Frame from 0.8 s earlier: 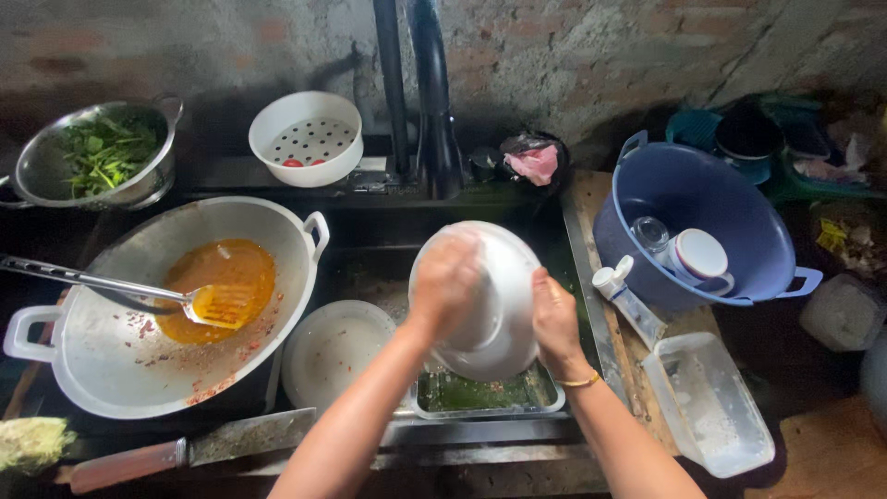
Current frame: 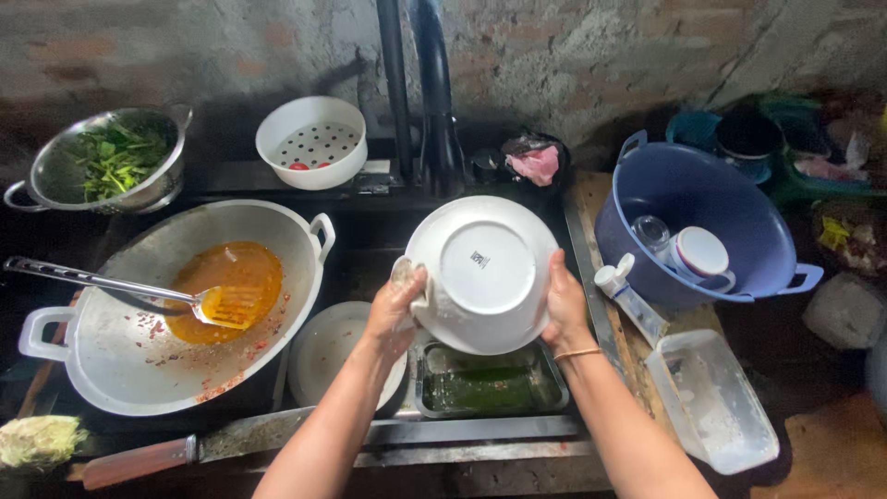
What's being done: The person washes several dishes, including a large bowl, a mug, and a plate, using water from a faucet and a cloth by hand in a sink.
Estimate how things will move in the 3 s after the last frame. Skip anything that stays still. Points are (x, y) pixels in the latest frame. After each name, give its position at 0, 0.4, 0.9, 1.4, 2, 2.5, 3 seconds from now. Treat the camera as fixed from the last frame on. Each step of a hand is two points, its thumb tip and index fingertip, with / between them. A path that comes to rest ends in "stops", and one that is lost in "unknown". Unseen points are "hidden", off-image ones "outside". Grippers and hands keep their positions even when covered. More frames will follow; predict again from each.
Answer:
white deep plate: (484, 274) (414, 276) (374, 276) (366, 271) (369, 300) (368, 338) (354, 352)
white deep plate: (342, 356) (342, 356) (350, 370) (372, 338) (441, 340) (517, 288) (514, 293)
small whitish dishcloth: (406, 277) (375, 259) (340, 271) (336, 271) (357, 276) hidden hidden
left hand: (420, 273)/(428, 267) (399, 261)/(400, 252) (361, 270)/(360, 261) (354, 270)/(354, 266) (366, 281)/(366, 274) (402, 333)/(402, 333) (393, 391)/(386, 394)
right hand: (561, 253)/(531, 251) (460, 313)/(449, 311) (379, 336)/(372, 330) (417, 340)/(412, 335) (503, 346)/(497, 343) (545, 306)/(532, 298) (541, 310)/(528, 303)

